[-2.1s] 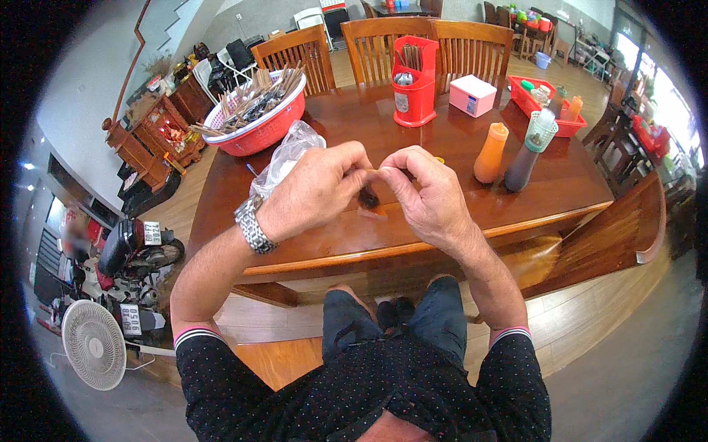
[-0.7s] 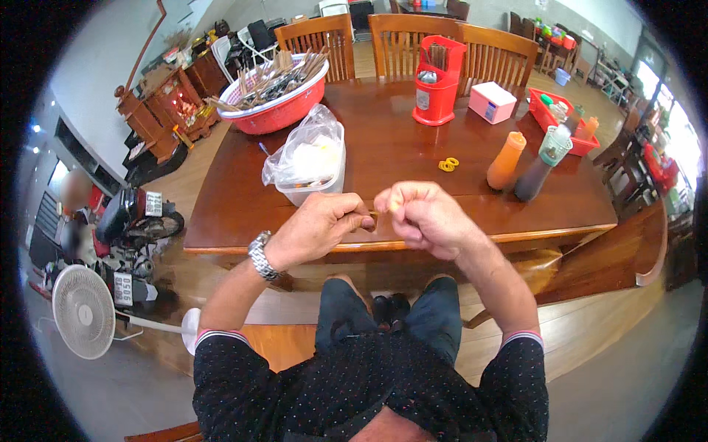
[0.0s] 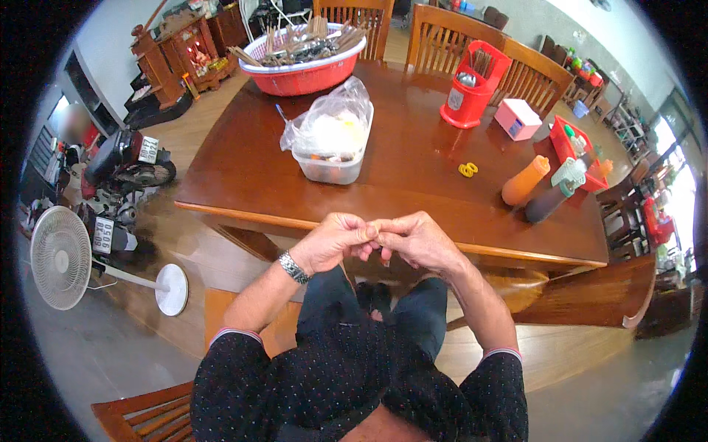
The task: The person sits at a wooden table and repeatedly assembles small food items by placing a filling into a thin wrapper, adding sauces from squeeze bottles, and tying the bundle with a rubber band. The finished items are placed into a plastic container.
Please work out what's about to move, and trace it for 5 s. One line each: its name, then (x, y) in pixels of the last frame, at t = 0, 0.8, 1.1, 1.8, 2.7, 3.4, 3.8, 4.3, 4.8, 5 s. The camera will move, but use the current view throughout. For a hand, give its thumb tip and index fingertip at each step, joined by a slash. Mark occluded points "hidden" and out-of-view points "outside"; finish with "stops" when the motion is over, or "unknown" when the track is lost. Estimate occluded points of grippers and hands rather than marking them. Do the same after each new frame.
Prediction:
small filled sauce pouch: (385, 226) (377, 200) (377, 206) (400, 236) (399, 226) (392, 232) (337, 147) (339, 157) hidden hidden
yellow rubber band: (389, 227) (390, 221) (395, 225) hidden (397, 232) (388, 223) (333, 144) hidden hidden hidden
left hand: (371, 229)/(370, 238) (365, 206)/(361, 205) (362, 200)/(358, 199) (387, 211)/(388, 217) (401, 232)/(396, 223) (384, 228)/(387, 215) (340, 155)/(333, 141) (329, 154)/(337, 141) (328, 163)/(332, 161) (332, 178)/(335, 173)
right hand: (376, 236)/(366, 234) (410, 242)/(414, 247) (427, 255)/(428, 258) (390, 264)/(393, 206) (405, 287)/(391, 251) (412, 246)/(406, 240) (438, 216)/(437, 211) (442, 213)/(439, 211) (388, 130)/(385, 123) (331, 129)/(331, 126)

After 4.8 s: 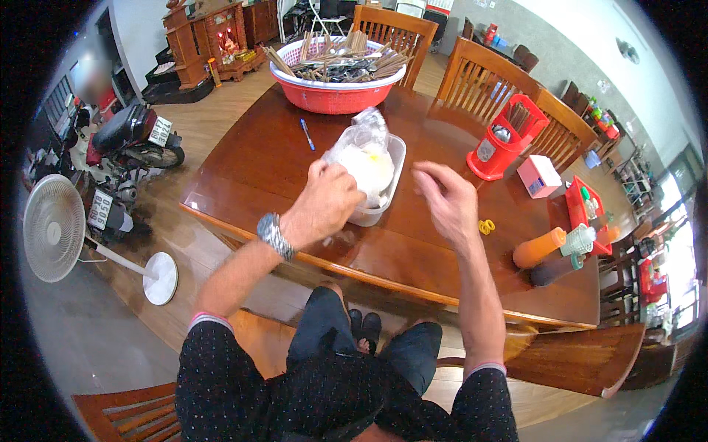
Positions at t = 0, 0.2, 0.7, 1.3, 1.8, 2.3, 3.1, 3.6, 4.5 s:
large clear plastic bag with white contents: (363, 158) (348, 162) (348, 165) (363, 156) (368, 160) (365, 152) stops
translucent plastic container: (374, 197) (374, 197) (374, 197) (366, 183) (370, 184) (352, 178) stops
small empty clear pouch: hidden hidden hidden hidden hidden (382, 190) (433, 259) (440, 267) (442, 273)
left hand: (352, 202)/(355, 200) (353, 219)/(357, 215) (338, 202)/(343, 201) (334, 172)/(341, 168) (340, 177)/(350, 167) (398, 193)/(394, 170) (422, 273)/(430, 260) (429, 281)/(437, 263) (432, 288)/(436, 276)
right hand: (420, 181)/(418, 172) (358, 163)/(358, 159) (370, 168)/(374, 169) (386, 128)/(383, 136) (386, 127)/(389, 127) (415, 182)/(404, 177) (426, 278)/(421, 272) (429, 283)/(427, 277) (440, 294)/(445, 283)

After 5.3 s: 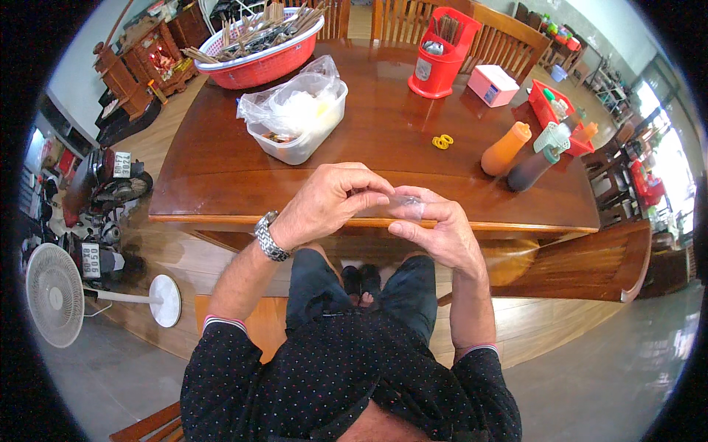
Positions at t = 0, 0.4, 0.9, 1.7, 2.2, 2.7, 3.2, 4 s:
small empty clear pouch: (398, 204) (391, 203) (393, 191) (377, 184) (378, 180) (356, 184) (357, 188) (367, 203)
dark sauce squeeze bottle with green cap: (531, 170) (531, 170) (531, 170) (531, 170) (531, 170) (531, 170) (536, 166) (445, 180)
left hand: (382, 200)/(384, 194) (379, 202)/(381, 197) (382, 191)/(389, 164) (381, 189)/(377, 167) (386, 186)/(371, 162) (377, 174)/(358, 163) (383, 187)/(361, 176) (382, 202)/(369, 194)
right hand: (392, 232)/(389, 208) (389, 226)/(385, 207) (377, 203)/(373, 179) (370, 202)/(375, 181) (367, 208)/(372, 183) (457, 188)/(472, 168) (518, 165)/(538, 162) (477, 178)/(452, 149)

